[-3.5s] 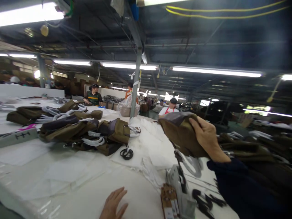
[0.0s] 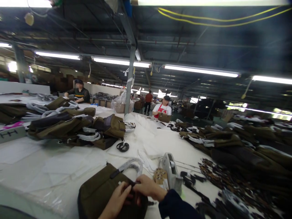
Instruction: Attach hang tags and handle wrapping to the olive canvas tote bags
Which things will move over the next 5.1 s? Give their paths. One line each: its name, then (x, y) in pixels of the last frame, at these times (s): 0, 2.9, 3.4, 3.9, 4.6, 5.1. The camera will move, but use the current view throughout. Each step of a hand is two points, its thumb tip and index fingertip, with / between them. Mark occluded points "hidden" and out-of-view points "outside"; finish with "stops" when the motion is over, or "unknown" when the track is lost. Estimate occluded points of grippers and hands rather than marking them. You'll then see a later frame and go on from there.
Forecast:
olive canvas tote bag: (109, 196) (109, 195) (109, 206) (108, 206) (108, 208) (108, 209)
left hand: (132, 185)/(131, 190) (130, 196)/(129, 194) (130, 199)/(133, 194) (131, 198)/(132, 200) (129, 197)/(131, 201) (128, 194)/(132, 201)

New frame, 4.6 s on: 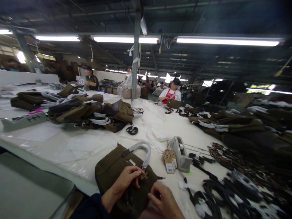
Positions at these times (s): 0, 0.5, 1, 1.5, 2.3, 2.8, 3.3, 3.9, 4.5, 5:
olive canvas tote bag: (124, 178) (123, 180) (125, 181) (130, 177) (128, 179) (127, 179) (127, 178) (130, 177) (133, 180) (134, 179)
leopard-print flower charm with cord: (144, 176) (144, 177) (143, 175) (145, 177) (142, 177) (141, 175) (140, 176) (142, 177) (144, 173) (154, 181)
left hand: (142, 172)/(144, 175) (141, 169)/(145, 175) (144, 174)/(144, 178) (143, 171)/(141, 168) (140, 176)/(139, 166) (140, 176)/(139, 167) (140, 178)/(140, 168) (142, 170)/(145, 174) (142, 166)/(142, 169) (146, 160)/(145, 163)
right hand: (152, 196)/(153, 199) (150, 185)/(151, 190) (139, 163)/(137, 167) (163, 164)/(163, 170) (151, 174)/(151, 177) (150, 174)/(147, 177) (148, 172)/(145, 173) (148, 171)/(143, 169) (151, 174)/(146, 169) (160, 169)/(160, 173)

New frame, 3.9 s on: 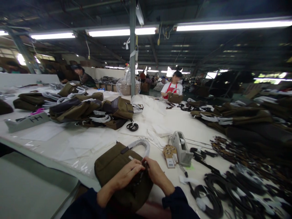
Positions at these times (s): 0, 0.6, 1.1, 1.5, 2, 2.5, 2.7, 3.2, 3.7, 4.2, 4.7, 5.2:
leopard-print flower charm with cord: (141, 172) (143, 169) (154, 176) (154, 176) (154, 176) (152, 176) (152, 176) (150, 175) (151, 177) (153, 178) (146, 173) (145, 173)
left hand: (140, 166)/(144, 170) (141, 162)/(141, 165) (144, 156)/(144, 159) (147, 159)/(145, 162) (140, 159)/(139, 163) (148, 163)/(146, 165) (145, 166)/(146, 163) (145, 166)/(149, 165) (145, 166)/(150, 166) (142, 165)/(141, 167) (145, 163)/(143, 166) (145, 164)/(144, 166)
right hand: (147, 166)/(142, 165) (151, 170)/(145, 165) (160, 164)/(159, 168) (157, 161)/(155, 162) (158, 170)/(155, 170) (149, 166)/(149, 169) (151, 166)/(152, 170) (153, 169)/(153, 171) (152, 166)/(151, 165) (166, 170)/(164, 172) (149, 165)/(149, 169) (147, 166)/(147, 169)

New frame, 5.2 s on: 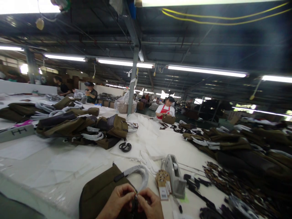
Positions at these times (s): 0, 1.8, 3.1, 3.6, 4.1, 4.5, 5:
leopard-print flower charm with cord: (135, 205) (134, 210) (130, 207) (130, 206) (128, 205) (127, 203) (128, 202)
white wrapping sheet: hidden hidden hidden hidden (136, 162) (136, 162) (126, 160)
left hand: (136, 193)/(135, 196) (139, 195)/(136, 201) (135, 201)/(130, 209) (131, 204)/(129, 208) (128, 200)/(124, 203) stops

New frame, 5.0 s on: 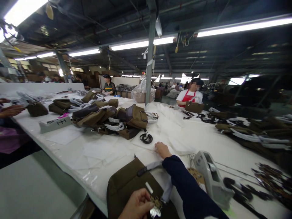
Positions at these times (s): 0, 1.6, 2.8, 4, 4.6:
leopard-print flower charm with cord: (156, 204) (157, 207) (159, 212) (153, 207) hidden
white wrapping sheet: (150, 156) outside outside outside outside
left hand: (154, 205)/(149, 203) (158, 206)/(152, 205) (162, 212)/(156, 210) (157, 212)/(156, 216) outside
right hand: (155, 150)/(156, 148) outside outside (158, 210)/(159, 212) (157, 208)/(159, 208)

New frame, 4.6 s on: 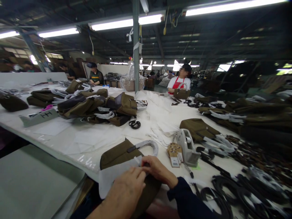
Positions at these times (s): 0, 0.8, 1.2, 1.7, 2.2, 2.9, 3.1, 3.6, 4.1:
left hand: (141, 182)/(146, 177) (137, 184)/(145, 173) (137, 184)/(144, 173) (137, 184)/(145, 174) (137, 183)/(146, 173) (138, 169)/(140, 171) (138, 170)/(140, 172) (140, 173)/(145, 172) (142, 175)/(145, 175)
right hand: (141, 170)/(143, 170) (138, 159)/(136, 154) (136, 157)/(135, 158) (135, 165)/(135, 162) (142, 168)/(141, 171) (149, 171)/(145, 168) (149, 180)/(143, 172) (147, 179)/(142, 169) (155, 179)/(150, 167)

